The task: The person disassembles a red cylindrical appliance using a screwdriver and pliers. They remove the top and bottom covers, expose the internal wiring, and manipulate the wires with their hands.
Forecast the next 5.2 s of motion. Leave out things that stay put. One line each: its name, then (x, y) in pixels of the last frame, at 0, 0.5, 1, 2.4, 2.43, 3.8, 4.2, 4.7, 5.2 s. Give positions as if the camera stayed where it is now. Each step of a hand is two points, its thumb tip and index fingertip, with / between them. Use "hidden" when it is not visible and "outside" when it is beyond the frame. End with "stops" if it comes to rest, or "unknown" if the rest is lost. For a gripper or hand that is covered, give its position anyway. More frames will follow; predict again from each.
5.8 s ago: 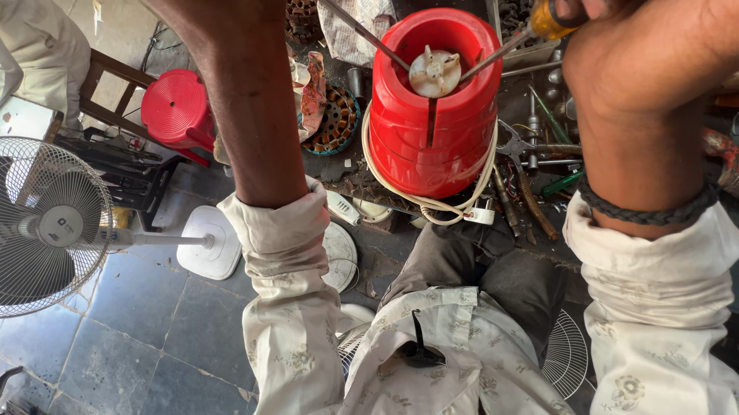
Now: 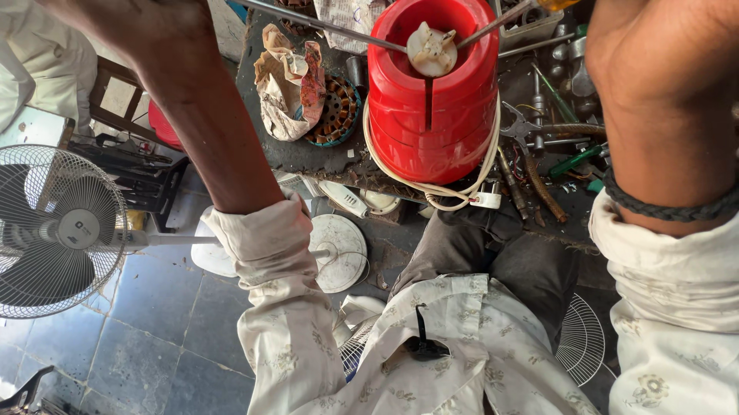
white plastic coupler: (432, 51) (432, 51) (432, 51) (424, 65) (424, 64) (479, 23) (479, 23) (433, 44) (582, 80)
red-handled screwdriver: hidden outside outside (145, 22) (143, 22) (475, 281) outside outside outside
black and yellow screwdriver: hidden hidden outside (511, 37) (516, 39) (628, 225) (732, 227) (738, 181) (728, 220)

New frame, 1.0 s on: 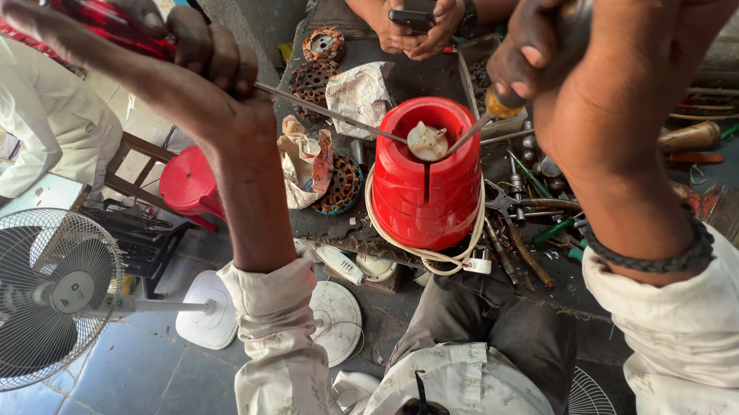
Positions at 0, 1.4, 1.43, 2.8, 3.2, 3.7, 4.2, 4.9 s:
white plastic coupler: (427, 142) (414, 145) (413, 145) (450, 123) (450, 123) (420, 129) (533, 159) (499, 160)
red-handled screwdriver: (225, 74) (205, 111) (204, 111) (458, 306) (662, 168) (681, 154) (667, 144) (695, 149)
black and yellow screwdriver: (503, 104) (474, 130) (478, 132) (584, 271) (681, 279) (689, 241) (690, 277) (704, 252)
left hand: (61, 62)/(103, 6) (33, 144)/(153, 92) (38, 148)/(155, 92) (307, 288)/(405, 263) (476, 131)/(484, 107) (417, 138)/(428, 112) (516, 198)/(532, 162) (521, 196)/(518, 168)
right hand: outside/(559, 47) (602, 43)/(554, 76) (601, 47)/(554, 80) (469, 297)/(484, 268) (657, 247)/(669, 250) (672, 229)/(684, 230) (658, 216)/(676, 211) (679, 205)/(691, 203)

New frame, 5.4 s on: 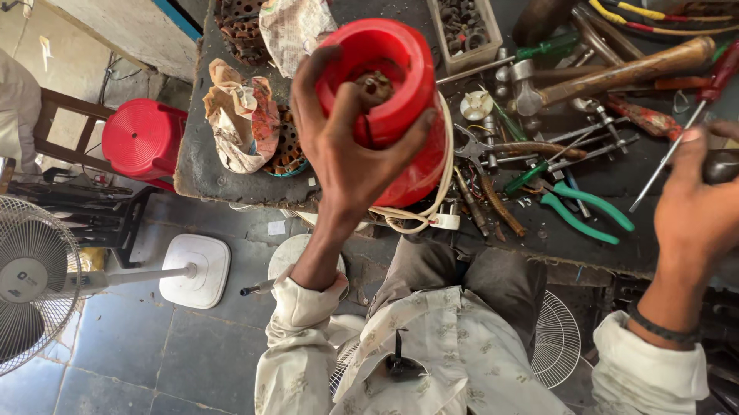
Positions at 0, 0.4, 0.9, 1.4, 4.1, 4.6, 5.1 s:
red cylindrical appliance with cord: (387, 115) (351, 82) (434, 100) (442, 111) hidden (403, 106) (404, 118)
black and yellow screwdriver: (718, 168) (641, 178) (545, 191) (561, 213) (585, 216) (555, 217) (545, 230)
left hand: (424, 116)/(375, 107) (261, 80)/(218, 53) (330, 89)/(361, 69) (339, 103)/(352, 96) unknown
right hand: (683, 145)/(697, 139) (571, 169)/(602, 138) (504, 130)/(520, 66) (492, 140)/(523, 80) (640, 273)/(706, 276) (588, 281)/(623, 272) (564, 279)/(595, 251)

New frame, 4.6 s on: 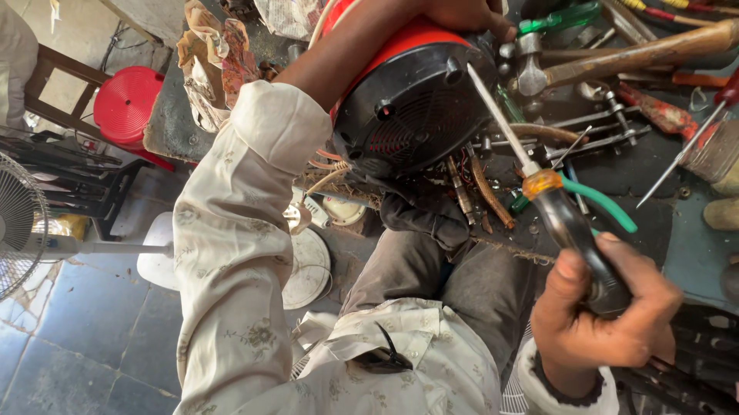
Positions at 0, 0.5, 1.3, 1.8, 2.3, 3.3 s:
red cylindrical appliance with cord: (406, 83) (404, 92) (409, 91) (404, 92) (401, 86) (404, 99)
black and yellow screwdriver: (543, 187) (532, 201) (539, 160) (543, 162) (562, 155) (563, 172)
left hand: (515, 35)/(490, 31) (506, 55)/(493, 46) (517, 45)/(497, 28) (517, 42)/(502, 28) (520, 36)/(505, 21) (523, 37)/(508, 37)
right hand: (571, 255)/(613, 251) (548, 255)/(584, 225) (572, 207)/(570, 167) (566, 191)/(577, 155) (555, 193)/(576, 154) (571, 188)/(566, 181)

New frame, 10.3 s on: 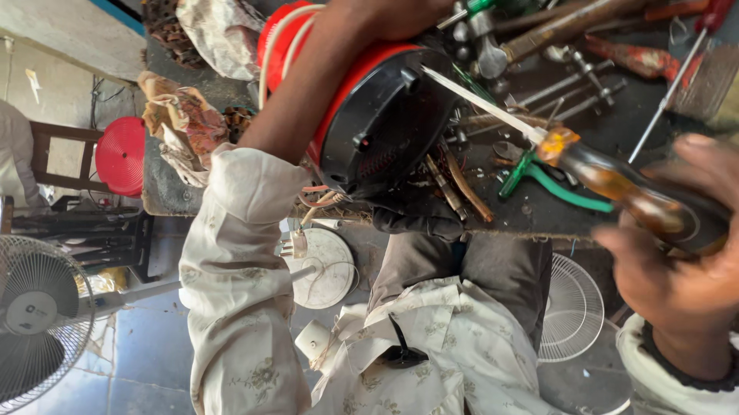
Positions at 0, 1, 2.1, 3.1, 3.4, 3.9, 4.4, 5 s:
red cylindrical appliance with cord: (360, 98) (364, 88) (358, 95) (374, 109) (376, 108) (364, 108) (329, 114) (327, 121)
black and yellow screwdriver: (559, 146) (563, 145) (563, 152) (542, 153) (580, 161) (547, 155) (526, 159) (538, 159)
left hand: (425, 8)/(413, 12) outside outside (416, 107)/(428, 62) (415, 95)/(416, 62) (404, 97)/(409, 62) (393, 112)/(398, 74) (401, 123)/(404, 87)
right hand: (657, 226)/(680, 176) (619, 210)/(642, 185) (611, 218)/(706, 174) (588, 202)/(606, 204) (623, 207)/(649, 209) (575, 197)/(600, 196) (561, 190)/(556, 182) (571, 176)/(552, 174)

